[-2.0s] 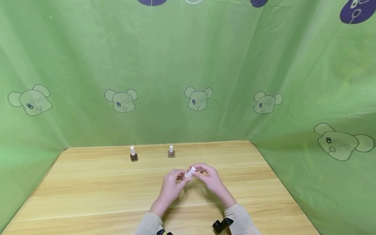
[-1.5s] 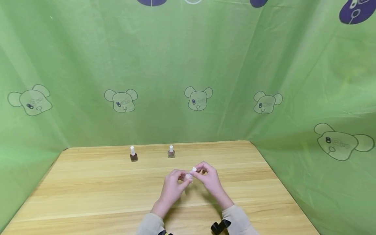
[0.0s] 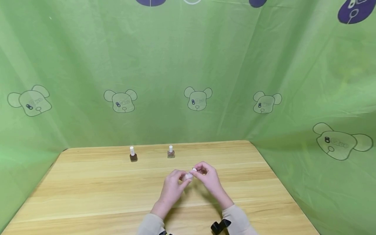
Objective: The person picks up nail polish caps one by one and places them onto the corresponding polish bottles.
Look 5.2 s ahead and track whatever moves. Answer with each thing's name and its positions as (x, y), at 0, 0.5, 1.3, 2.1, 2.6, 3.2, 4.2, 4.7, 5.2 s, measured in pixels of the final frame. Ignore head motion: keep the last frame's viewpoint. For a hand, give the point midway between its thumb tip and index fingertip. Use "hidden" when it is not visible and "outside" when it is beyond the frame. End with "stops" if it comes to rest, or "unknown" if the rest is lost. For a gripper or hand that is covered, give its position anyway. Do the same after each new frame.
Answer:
pale pink nail polish bottle: (189, 177) (188, 176) (187, 176) (187, 176) (187, 176) (187, 175) (191, 168) (198, 158) (201, 155)
white nail polish cap: (193, 171) (191, 170) (190, 170) (191, 170) (190, 170) (190, 170) (194, 163) (201, 154) (201, 150)
left hand: (199, 176) (198, 175) (197, 175) (198, 175) (197, 174) (198, 174) (201, 166) (209, 156) (210, 153)
right hand: (201, 169) (199, 168) (199, 169) (199, 169) (199, 169) (199, 169) (219, 157) (238, 153) (245, 156)

